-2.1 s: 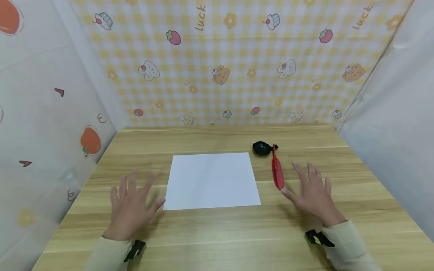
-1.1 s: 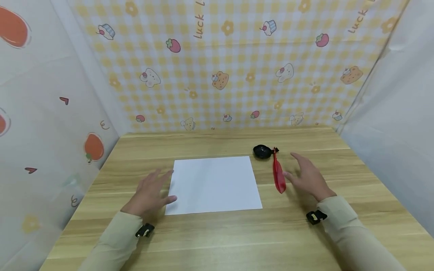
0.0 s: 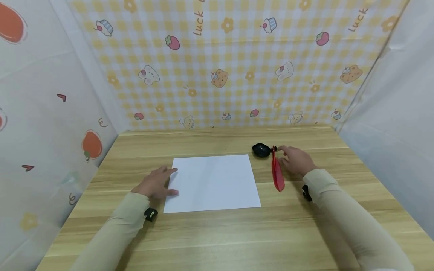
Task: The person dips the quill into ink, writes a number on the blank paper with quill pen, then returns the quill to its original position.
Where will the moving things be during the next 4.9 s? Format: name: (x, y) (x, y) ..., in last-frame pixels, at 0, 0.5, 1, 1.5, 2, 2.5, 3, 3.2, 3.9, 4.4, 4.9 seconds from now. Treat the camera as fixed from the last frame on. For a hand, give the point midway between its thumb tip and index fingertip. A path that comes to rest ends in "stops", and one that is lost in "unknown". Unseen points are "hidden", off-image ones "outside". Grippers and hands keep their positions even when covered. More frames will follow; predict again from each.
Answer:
red feather quill pen: (277, 170) (277, 170) (277, 171) (277, 171) (276, 171) (271, 166) (271, 158) (273, 152) (282, 144) (295, 140) (297, 136)
right hand: (277, 155) (274, 156) (272, 159) (273, 159) (273, 158) (271, 154) (269, 151) (269, 149) (272, 142) (274, 138) (275, 138)

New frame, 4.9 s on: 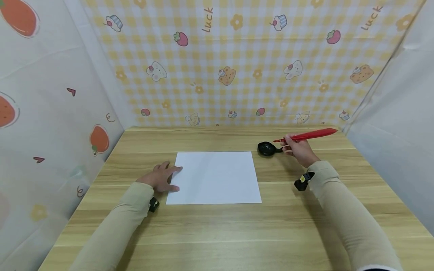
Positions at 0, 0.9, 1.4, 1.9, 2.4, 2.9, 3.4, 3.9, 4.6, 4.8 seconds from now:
red feather quill pen: (305, 136) (304, 136) (302, 137) (301, 137) (298, 136) (294, 137) (291, 137) (288, 137) stops
right hand: (282, 138) (280, 139) (277, 138) (273, 139) (271, 140) (271, 142) (271, 144) (269, 147) stops

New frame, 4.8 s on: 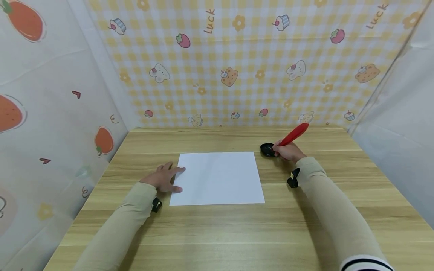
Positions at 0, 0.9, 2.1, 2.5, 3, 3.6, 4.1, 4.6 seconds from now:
red feather quill pen: (290, 138) (286, 134) (264, 139) (258, 140) (251, 141) (242, 141) (238, 141) (234, 141)
right hand: (272, 148) (265, 144) (244, 149) (237, 150) (231, 150) (223, 152) (219, 153) (217, 152)

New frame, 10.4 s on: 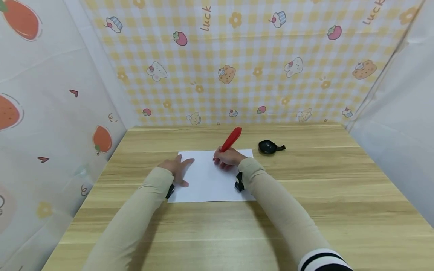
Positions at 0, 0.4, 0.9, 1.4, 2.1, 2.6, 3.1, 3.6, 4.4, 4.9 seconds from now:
red feather quill pen: (229, 142) (228, 143) (228, 145) (228, 146) (229, 148) (229, 149) (229, 151) (230, 152) (230, 155) (232, 157)
right hand: (212, 158) (212, 159) (212, 161) (213, 163) (213, 166) (212, 169) (213, 171) (213, 173) (214, 176) (215, 181)

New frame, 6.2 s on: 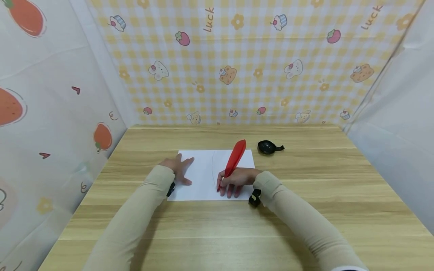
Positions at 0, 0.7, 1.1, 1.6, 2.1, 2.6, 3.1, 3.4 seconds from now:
red feather quill pen: (232, 163) (233, 165) (234, 166) (237, 165) (241, 163) (242, 162) (246, 159) (246, 157)
right hand: (217, 189) (219, 192) (220, 192) (225, 192) (229, 190) (230, 189) (234, 185) (234, 183)

